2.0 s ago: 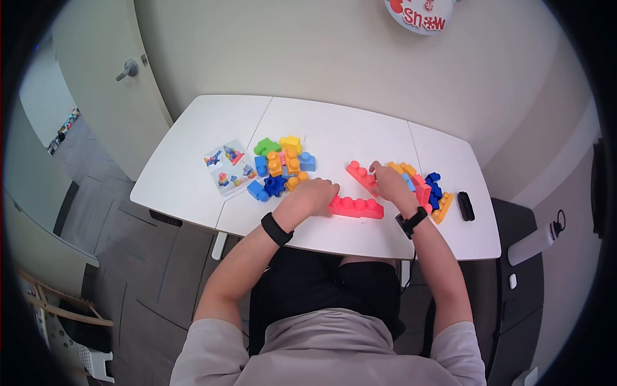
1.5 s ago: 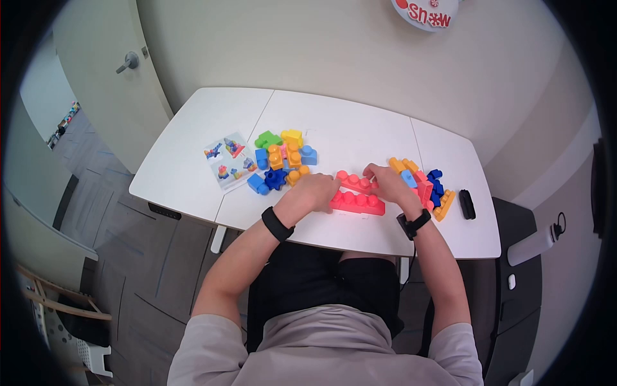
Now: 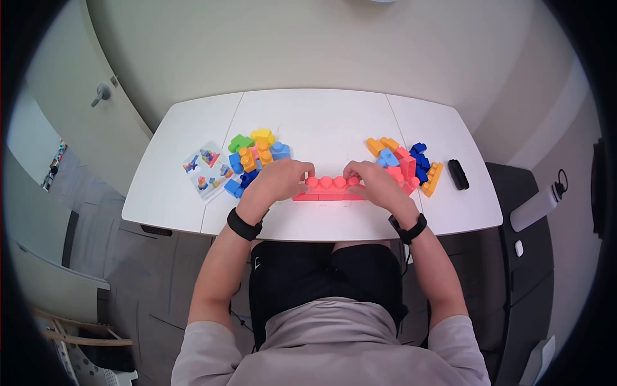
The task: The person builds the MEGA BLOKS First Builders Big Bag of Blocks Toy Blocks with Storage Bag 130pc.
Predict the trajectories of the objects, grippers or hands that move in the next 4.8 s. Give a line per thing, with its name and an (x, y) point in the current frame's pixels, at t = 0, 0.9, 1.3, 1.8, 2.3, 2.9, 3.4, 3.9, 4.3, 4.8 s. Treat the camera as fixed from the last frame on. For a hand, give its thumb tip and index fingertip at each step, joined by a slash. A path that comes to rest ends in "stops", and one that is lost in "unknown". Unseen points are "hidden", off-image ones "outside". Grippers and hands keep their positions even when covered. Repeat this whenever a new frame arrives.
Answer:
red base block with sloped ends: (328, 197) (331, 196) (332, 196) (331, 189) (347, 170) (336, 175) stops
long red four-stud block: (333, 186) (333, 186) (333, 185) (335, 177) (340, 162) stops
long orange four-stud block: (432, 179) (430, 180) (431, 175) (449, 160) (364, 186) (342, 196) (334, 198) stops
red single-stud block: (412, 184) (412, 184) (412, 184) (412, 184) hidden hidden (411, 185) (372, 180) (355, 191) (355, 193)
left hand: (304, 186)/(307, 177) (291, 174)/(290, 157) (317, 185)/(320, 169) (318, 175)/(316, 170) (337, 185)/(348, 153) (326, 199)/(329, 184) (319, 203)/(321, 187) (312, 199)/(314, 187) stops
right hand: (351, 187)/(348, 174) (423, 191)/(430, 163) (425, 183)/(434, 162) (451, 172)/(456, 152) (389, 203)/(373, 169) (391, 192)/(385, 175) (413, 184)/(416, 173) (378, 181)/(378, 169) (360, 192)/(359, 182) (359, 193)/(356, 181)

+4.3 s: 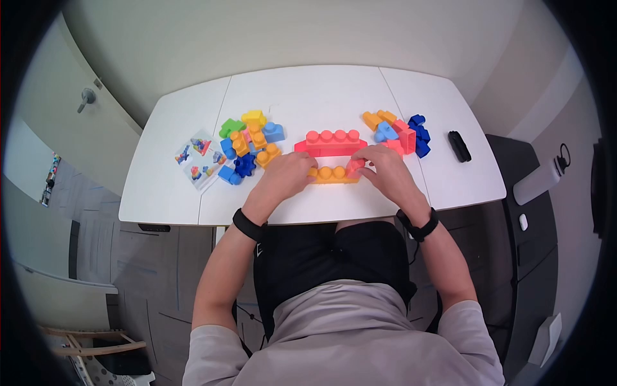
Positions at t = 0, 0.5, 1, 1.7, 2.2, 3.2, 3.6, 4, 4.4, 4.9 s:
red single-stud block: (395, 150) (395, 150) (397, 156) (345, 160) (342, 171) stops
red single-stud block: (389, 145) (389, 145) (389, 145) (389, 145) (389, 145) (388, 152) (389, 155) (345, 153) (332, 155) (320, 157)
left hand: (311, 178)/(313, 166) (311, 177)/(313, 166) (311, 178)/(313, 165) (309, 175)/(310, 164) (311, 176)/(311, 165) (311, 176)/(310, 163) (311, 174)/(310, 162) (337, 167)/(335, 145) (333, 163)/(334, 142) (318, 156)/(321, 139)
right hand: (360, 168)/(358, 158) (359, 169)/(355, 156) (399, 153)/(397, 144) (355, 163)/(354, 148) (347, 172)/(343, 160) (391, 156)/(388, 142) (393, 152)/(389, 147) (350, 161)/(356, 142) (344, 164)/(351, 142) (367, 159)/(368, 143)

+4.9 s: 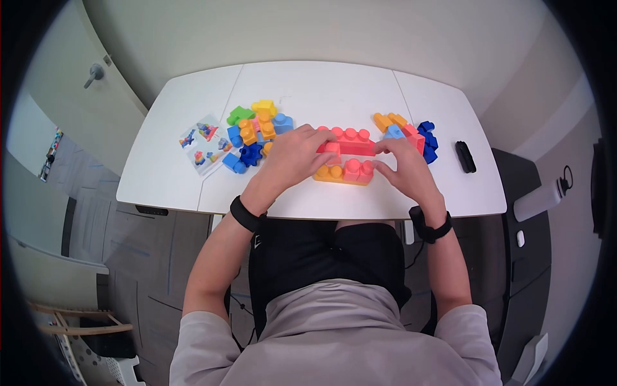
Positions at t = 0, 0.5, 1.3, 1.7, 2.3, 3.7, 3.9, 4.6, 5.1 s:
long orange four-stud block: (341, 178) (344, 180) (340, 180) (335, 180) (337, 180) (344, 178) (344, 179) (353, 179) (379, 165)
red single-stud block: (366, 171) (367, 170) (365, 170) (365, 170) (365, 170) (365, 171) (365, 171) (366, 170) (394, 153)
red single-stud block: (352, 170) (352, 169) (350, 169) (350, 169) (350, 169) (351, 169) (350, 169) (351, 169) (378, 151)
red single-stud block: (331, 152) (336, 166) (335, 166) (334, 166) (335, 167) (338, 167) (337, 167) (342, 167) (366, 149)
red single-stud block: (410, 130) (410, 130) (410, 130) (410, 128) (413, 124) (317, 157) (320, 165) (323, 166) (344, 146)
left hand: (328, 152)/(332, 135) (336, 165)/(337, 151) (338, 164)/(337, 142) (332, 165)/(330, 152) (325, 169)/(324, 158) (312, 160)/(310, 144) (316, 166)/(315, 151) (317, 166)/(319, 151) (316, 140)/(325, 115)
right hand: (376, 159)/(379, 144) (371, 169)/(368, 156) (400, 121)/(400, 109) (409, 130)/(411, 116) (415, 124)/(417, 110) (365, 172)/(363, 157) (365, 171)/(362, 157) (368, 175)/(365, 159) (393, 160)/(390, 143)

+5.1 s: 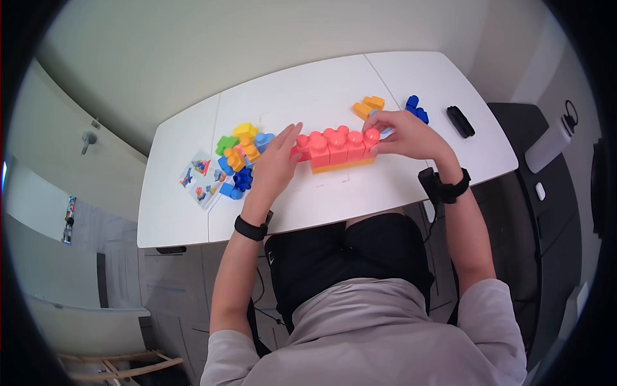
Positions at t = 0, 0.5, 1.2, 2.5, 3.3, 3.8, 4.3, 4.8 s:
red base block with sloped ends: (305, 156) (326, 163) (328, 170) (323, 179) (329, 180) (329, 181) (317, 183) (317, 182)
long red four-stud block: (326, 135) (326, 151) (327, 157) (327, 165) (336, 167) (335, 170) (320, 173) (320, 174)
long orange four-stud block: (343, 166) (344, 122) hidden hidden hidden hidden hidden hidden
red single-stud block: (371, 143) (374, 114) (351, 137) (344, 146) (338, 150) stops
red single-stud block: (355, 146) (359, 109) (336, 138) (331, 147) hidden hidden hidden hidden
red single-stud block: (337, 149) (343, 105) (322, 141) (317, 150) hidden hidden (308, 155) (308, 155)
red single-stud block: (319, 151) (326, 101) (307, 143) (300, 155) hidden hidden (291, 160) (291, 160)
orange two-stud block: (234, 159) (234, 159) (234, 159) (234, 157) (320, 156) stops
orange two-stud block: (250, 150) (250, 150) (250, 150) (250, 150) (250, 150) (250, 150) (248, 147) (274, 142)
left hand: (296, 150)/(297, 124) (300, 158)/(305, 143) (308, 166)/(301, 130) (239, 165)/(228, 138) (321, 168)/(322, 136) (323, 169)/(328, 141) (255, 150)/(244, 127) (280, 153)/(271, 125)
right hand: (373, 150)/(367, 134) (373, 117)/(374, 101) (354, 143)/(346, 126) (349, 164)/(339, 140) (345, 168)/(333, 143) stops

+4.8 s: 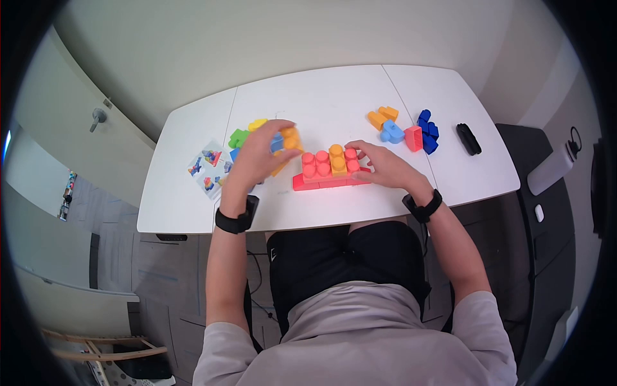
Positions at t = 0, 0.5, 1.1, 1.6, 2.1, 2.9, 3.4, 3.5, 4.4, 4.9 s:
red base block with sloped ends: (332, 182) (332, 182) (334, 182) (334, 183) (335, 183) (347, 181) (345, 182) (346, 182) (339, 184) (339, 183)
long red four-stud block: (331, 176) (332, 176) (333, 176) (333, 177) (334, 177) (347, 173) (344, 176) (344, 176) (338, 177) (338, 176)
orange two-stud block: (291, 140) (323, 161) (325, 160) (325, 161) (325, 168) hidden hidden hidden (326, 167) (325, 167)
orange two-stud block: (278, 166) (278, 166) (280, 158) (315, 138) (335, 149) (316, 150) (314, 152) (316, 151) (329, 150) (331, 149)
orange single-stud block: (389, 113) (389, 113) (389, 113) (389, 113) (389, 113) (389, 113) (389, 112) (388, 112) (350, 145) (349, 147)
left hand: (297, 151)/(290, 123) (324, 172)/(325, 144) (275, 161)/(273, 150) (304, 146)/(305, 128) (324, 154)/(332, 143) (330, 188)/(342, 161) (317, 192)/(325, 166) (313, 190)/(320, 163) (308, 166)/(322, 145) (308, 165)/(319, 144)
right hand: (355, 174)/(348, 147) (355, 174)/(348, 147) (357, 173)/(351, 147) (357, 174)/(350, 147) (356, 175)/(348, 147) (394, 107)/(392, 94) (394, 117)/(392, 106) (393, 116)/(392, 105) (357, 151)/(350, 129) (362, 139)/(356, 123)

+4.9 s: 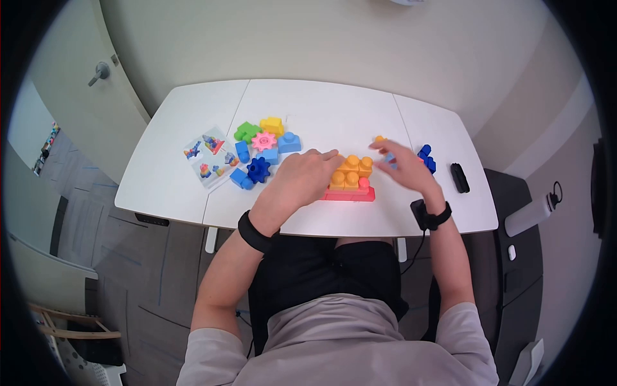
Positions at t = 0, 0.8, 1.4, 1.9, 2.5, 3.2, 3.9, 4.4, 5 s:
orange single-stud block: (380, 139) (380, 134) (334, 148) (324, 162) stops
yellow single-stud block: (267, 125) (267, 125) (267, 125) (267, 125) (267, 125) (282, 111) (362, 138) (329, 138) (326, 145)
yellow single-stud block: (278, 126) (278, 126) (278, 126) (278, 126) (278, 126) (290, 116) (382, 138) (393, 130) (376, 150)
left hand: (323, 175)/(338, 157) (323, 168)/(334, 148) (333, 155)/(338, 134) (326, 169)/(326, 153) (267, 123)/(278, 107) (282, 120)/(287, 106) (377, 148)/(370, 124) (338, 149)/(333, 124) (324, 155)/(328, 130)
right hand: (376, 161)/(373, 145) (379, 137)/(383, 121) (350, 164)/(356, 139) (367, 164)/(365, 154) (368, 166)/(367, 157) (367, 167)/(366, 159) (376, 151)/(377, 128) (394, 138)/(394, 117) (379, 154)/(379, 135)

